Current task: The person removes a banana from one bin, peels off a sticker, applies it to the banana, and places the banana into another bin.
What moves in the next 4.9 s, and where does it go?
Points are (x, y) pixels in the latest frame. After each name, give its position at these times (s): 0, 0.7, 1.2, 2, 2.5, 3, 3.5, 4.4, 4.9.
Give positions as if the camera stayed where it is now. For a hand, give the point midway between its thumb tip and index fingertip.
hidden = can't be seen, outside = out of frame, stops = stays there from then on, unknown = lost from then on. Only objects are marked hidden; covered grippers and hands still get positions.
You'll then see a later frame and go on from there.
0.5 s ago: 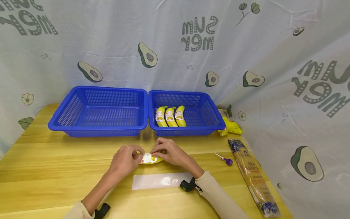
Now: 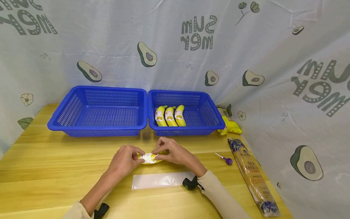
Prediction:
yellow banana with sticker: (149, 158) (149, 159) (155, 161) (169, 149) (175, 138) (181, 118) (184, 109) (189, 113) (189, 115)
left hand: (150, 159) (148, 160) (153, 161) (155, 140) (160, 132) (160, 129) stops
right hand: (159, 158) (158, 159) (156, 158) (172, 146) (180, 133) (186, 112) (189, 102) (195, 111) (195, 114)

